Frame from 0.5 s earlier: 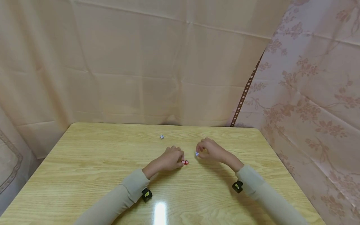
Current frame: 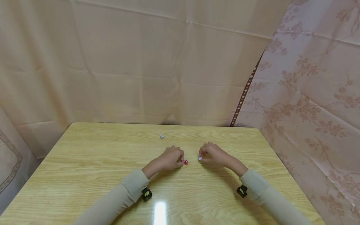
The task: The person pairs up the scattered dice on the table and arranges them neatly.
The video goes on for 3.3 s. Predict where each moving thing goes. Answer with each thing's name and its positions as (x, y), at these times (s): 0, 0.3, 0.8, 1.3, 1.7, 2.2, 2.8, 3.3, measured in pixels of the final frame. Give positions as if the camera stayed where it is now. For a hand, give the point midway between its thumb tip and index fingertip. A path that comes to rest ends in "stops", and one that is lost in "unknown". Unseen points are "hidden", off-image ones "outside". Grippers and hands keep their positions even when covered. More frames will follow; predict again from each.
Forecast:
left hand: (183, 164) (183, 163) (183, 163) (183, 163) (183, 164) (184, 162) (180, 147) (169, 134)

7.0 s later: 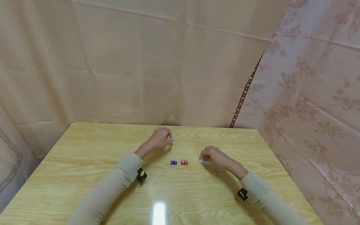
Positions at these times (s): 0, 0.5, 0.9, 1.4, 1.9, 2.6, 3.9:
white die: (172, 139) (182, 144) (189, 150) (195, 155) (196, 158) (197, 160) (199, 161)
left hand: (172, 141) (182, 146) (189, 151) (194, 157) (196, 160) (197, 162) (197, 163)

